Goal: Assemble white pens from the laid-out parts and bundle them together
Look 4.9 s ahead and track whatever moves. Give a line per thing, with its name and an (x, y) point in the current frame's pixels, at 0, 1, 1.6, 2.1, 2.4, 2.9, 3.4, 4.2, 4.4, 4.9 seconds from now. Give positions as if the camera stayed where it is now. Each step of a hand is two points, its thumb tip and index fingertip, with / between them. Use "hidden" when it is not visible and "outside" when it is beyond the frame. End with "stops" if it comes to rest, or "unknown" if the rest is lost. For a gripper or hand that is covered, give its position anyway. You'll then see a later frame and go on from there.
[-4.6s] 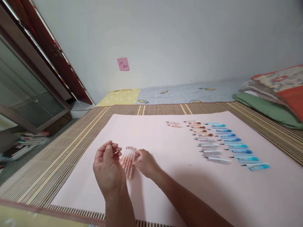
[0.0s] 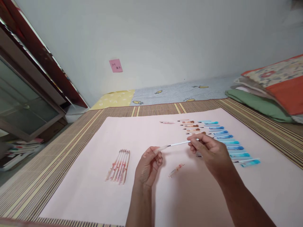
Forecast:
white pen barrel with pink pattern: (177, 170) (177, 170) (172, 156) (196, 136) (195, 136) (192, 137) (185, 141) (188, 141) (187, 141) (192, 137)
white pen refill: (182, 143) (163, 140) (158, 139) (168, 143) (169, 144) (170, 145) (168, 147) hidden hidden hidden
pale pen grip section: (160, 149) (157, 147) (154, 146) (159, 149) (160, 150) (161, 150) (162, 150) (169, 149) (169, 149) (175, 148)
left hand: (159, 150)/(159, 151) (157, 149)/(157, 148) (153, 147)/(153, 148) (159, 149)/(158, 151) (161, 149)/(160, 153) (161, 150)/(160, 153) (163, 149)/(161, 154) (169, 150)/(166, 152) (172, 152)/(170, 149) (172, 148)/(175, 156)
right hand: (191, 138)/(189, 140) (182, 145)/(177, 140) (174, 157)/(175, 158) (193, 134)/(191, 132) (192, 134)/(189, 132) (190, 136)/(188, 133) (183, 141)/(181, 138) (177, 144)/(177, 143) (179, 141)/(178, 142) (180, 140)/(180, 142)

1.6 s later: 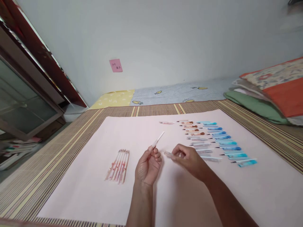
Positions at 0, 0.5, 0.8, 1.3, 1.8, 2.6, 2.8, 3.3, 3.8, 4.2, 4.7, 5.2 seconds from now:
white pen barrel with pink pattern: (171, 156) (195, 136) (194, 137) (192, 137) (185, 141) (188, 142) (186, 141) (192, 137) (190, 137) (188, 139) (187, 140) (183, 136)
white pen refill: (158, 139) (167, 143) (169, 144) (170, 145) (168, 147) hidden hidden hidden hidden hidden hidden hidden
pale pen grip section: (154, 146) (160, 149) (161, 149) (162, 149) (163, 150) (169, 148) (170, 149) (175, 148) (176, 149) (174, 153) (175, 154) (174, 150)
left hand: (153, 147)/(153, 148) (159, 149)/(158, 151) (161, 149)/(159, 153) (161, 150)/(159, 153) (163, 149)/(161, 153) (168, 150)/(166, 151) (172, 151)/(170, 149) (172, 148)/(174, 156) (173, 148)/(177, 156) (179, 153)/(174, 151) (179, 154)/(176, 154) (170, 148)/(176, 159)
right hand: (173, 157)/(174, 158) (192, 134)/(190, 132) (191, 135)/(189, 132) (190, 136)/(187, 133) (182, 141)/(180, 138) (176, 144)/(177, 143) (179, 141)/(178, 142) (180, 140)/(179, 142) (179, 139)/(179, 144) (179, 139)/(178, 144) (178, 139)/(178, 145) (181, 140)/(174, 142)

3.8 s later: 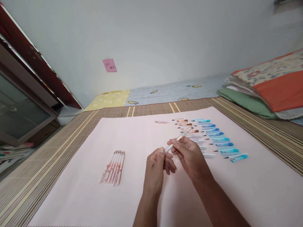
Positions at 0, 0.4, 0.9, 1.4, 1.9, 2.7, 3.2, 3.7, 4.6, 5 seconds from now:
white pen barrel with pink pattern: (181, 136) (180, 138) (179, 139) (175, 136) (177, 137) (147, 163) (126, 172) (125, 172) (122, 175) (122, 175)
pale pen grip section: (168, 149) (166, 152) (168, 153) (166, 150) (165, 152) (139, 155) (128, 156) (127, 156) (125, 159) (125, 159)
left hand: (167, 147)/(171, 155) (172, 152)/(168, 151) (173, 153)/(169, 153) (163, 147)/(170, 158) (168, 152)/(169, 156) (138, 147)/(134, 148) (90, 154)/(88, 155) (94, 154)/(91, 154) (98, 153)/(96, 153) (108, 151)/(106, 151)
right hand: (172, 139)/(172, 143) (172, 138)/(172, 143) (171, 139)/(172, 144) (174, 140)/(168, 142) (171, 139)/(171, 146) (150, 167)/(152, 170) (127, 170)/(128, 161) (129, 165)/(129, 165) (134, 156)/(134, 158) (165, 125)/(162, 122)

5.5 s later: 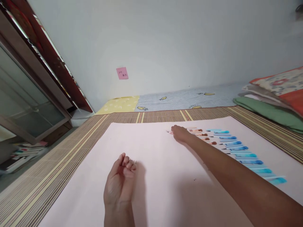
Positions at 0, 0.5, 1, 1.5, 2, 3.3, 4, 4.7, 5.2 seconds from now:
white pen barrel with pink pattern: (175, 139) (174, 149) (177, 179) (181, 179) (196, 160) hidden hidden hidden hidden
white pen refill: (170, 132) (170, 148) (172, 179) (177, 179) (183, 179) (186, 162) (201, 161) (199, 165) (194, 170)
pale pen grip section: hidden hidden hidden hidden (169, 171) (164, 165) (176, 172) (178, 173) (179, 180)
left hand: (124, 156)/(123, 156) (127, 155)/(126, 155) (158, 156)/(157, 158) (156, 157)/(153, 159) (165, 167)/(166, 160) (165, 161)/(168, 162) (177, 169)/(181, 172) (178, 170)/(183, 173) (180, 170)/(186, 176)
right hand: (172, 135)/(172, 131) (179, 148)/(174, 148) (181, 176)/(171, 173) (188, 179)/(180, 179) (192, 162)/(192, 161) (198, 156)/(197, 158) (214, 149)/(218, 157) (212, 152)/(221, 162) (203, 155)/(205, 162)

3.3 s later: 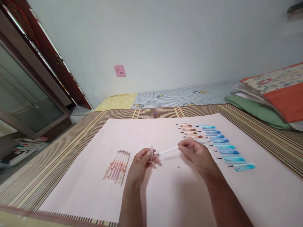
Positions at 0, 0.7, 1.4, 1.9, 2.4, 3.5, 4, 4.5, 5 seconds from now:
white pen barrel with pink pattern: hidden hidden hidden hidden hidden (193, 141) (185, 145) (179, 150) (180, 148)
white pen refill: (168, 151) (178, 148) (176, 151) (172, 155) (171, 159) (168, 150) (171, 155) hidden hidden
pale pen grip section: (151, 154) (161, 159) (162, 160) (162, 165) (164, 167) (163, 157) (166, 159) (165, 162) (167, 159)
left hand: (152, 151)/(155, 152) (161, 157)/(166, 159) (162, 157)/(166, 161) (163, 157)/(168, 163) (166, 159)/(171, 162) (163, 157)/(167, 155) (166, 158)/(170, 156) (164, 156)/(172, 164) (167, 157)/(168, 162)
right hand: (179, 146)/(179, 148) (191, 139)/(194, 145) (188, 141)/(195, 149) (182, 144)/(183, 150) (177, 146)/(183, 154) (188, 141)/(187, 140) (182, 144)/(180, 146) (177, 149)/(173, 150) (176, 148)/(174, 151)

